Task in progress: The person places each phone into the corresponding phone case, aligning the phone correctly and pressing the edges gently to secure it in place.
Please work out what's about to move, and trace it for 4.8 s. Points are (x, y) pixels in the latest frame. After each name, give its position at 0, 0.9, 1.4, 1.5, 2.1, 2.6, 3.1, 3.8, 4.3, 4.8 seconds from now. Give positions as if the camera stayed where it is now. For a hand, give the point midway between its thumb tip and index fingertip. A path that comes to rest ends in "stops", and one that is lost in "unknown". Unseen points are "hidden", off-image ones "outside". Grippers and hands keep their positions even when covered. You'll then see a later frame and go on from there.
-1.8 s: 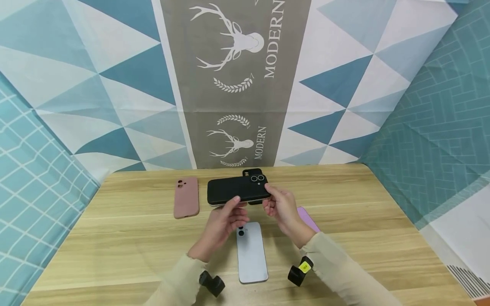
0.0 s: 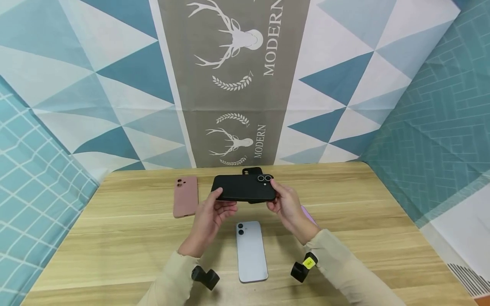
phone in black case: (243, 188) (251, 188) (259, 184) (258, 185) (255, 184) (256, 185) (254, 188) (251, 196) (253, 193) (259, 192)
left hand: (222, 195) (232, 197) (230, 197) (233, 199) (237, 203) (238, 208) (234, 205) (235, 208) (240, 207) (242, 206)
right hand: (265, 185) (243, 196) (254, 195) (256, 196) (245, 197) (246, 199) (250, 201) (253, 207) (258, 195) (265, 192)

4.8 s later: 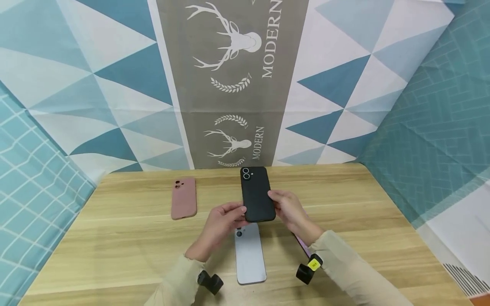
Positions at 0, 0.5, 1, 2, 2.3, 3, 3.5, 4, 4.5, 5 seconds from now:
phone in black case: (257, 194) (284, 182) (303, 178) (311, 182) stops
left hand: (240, 208) (197, 192) (179, 194) (175, 201) (175, 203) (176, 205) (177, 207) (176, 207) (171, 204) (170, 205)
right hand: (263, 194) (289, 182) (311, 177) (320, 182) (318, 183) (318, 183) (313, 184) (313, 185) (312, 187) (312, 195)

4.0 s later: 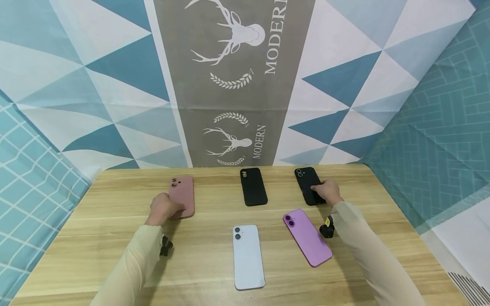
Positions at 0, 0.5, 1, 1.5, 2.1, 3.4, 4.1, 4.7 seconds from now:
pink phone case: (182, 197) (182, 197) (182, 197) (182, 197) (182, 197) (185, 199) (191, 197) (199, 197)
purple phone: (308, 237) (308, 237) (308, 237) (308, 237) (308, 237) (306, 235) (300, 226) (296, 222)
left hand: (172, 208) (168, 204) (167, 205) (167, 204) (167, 205) (166, 204) (173, 201) (180, 201)
right hand: (315, 187) (314, 189) (314, 197) (304, 226) (301, 235) (309, 224) (304, 216) (300, 213)

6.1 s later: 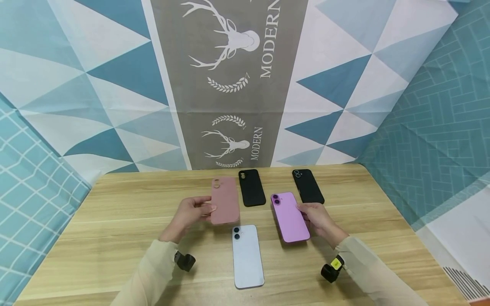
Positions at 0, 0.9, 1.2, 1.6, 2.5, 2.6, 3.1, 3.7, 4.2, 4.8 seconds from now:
pink phone case: (225, 201) (244, 203) (248, 204) (255, 207) (263, 208) (263, 208) (266, 208) (269, 209) stops
left hand: (208, 204) (227, 206) (233, 207) (239, 209) (247, 211) (248, 210) (250, 211) (253, 213) stops
right hand: (294, 208) (289, 205) (288, 203) (286, 203) (282, 204) (282, 203) (278, 203) stops

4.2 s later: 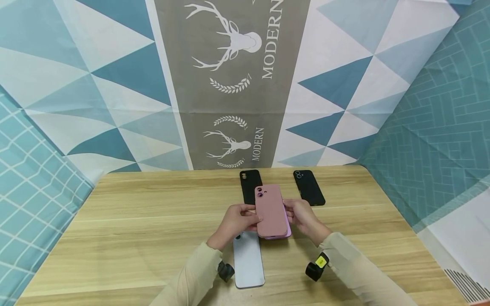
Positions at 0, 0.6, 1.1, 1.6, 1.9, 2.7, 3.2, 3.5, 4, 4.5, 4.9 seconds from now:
pink phone case: (271, 210) (272, 210) (272, 211) (278, 213) (280, 217) (277, 226) (275, 224) (272, 221) (258, 205) (250, 197) (250, 197)
left hand: (255, 215) (256, 214) (257, 215) (254, 207) (252, 204) (254, 212) (251, 211) (247, 209) (230, 201) (223, 198) (222, 198)
right hand: (278, 204) (278, 202) (274, 203) (278, 202) (276, 203) (267, 211) (265, 210) (268, 203) (274, 200) (268, 213) (269, 211)

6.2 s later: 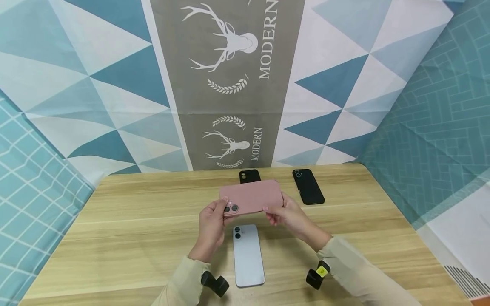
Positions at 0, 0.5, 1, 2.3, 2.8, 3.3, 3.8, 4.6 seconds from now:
pink phone case: (252, 198) (251, 200) (249, 203) (249, 197) (244, 197) (241, 203) (250, 215) (261, 231)
left hand: (224, 201) (223, 201) (220, 202) (235, 209) (234, 204) (229, 205) (237, 216) (250, 227)
right hand: (261, 205) (265, 198) (263, 201) (265, 195) (259, 200) (261, 206) (258, 196) (252, 203)

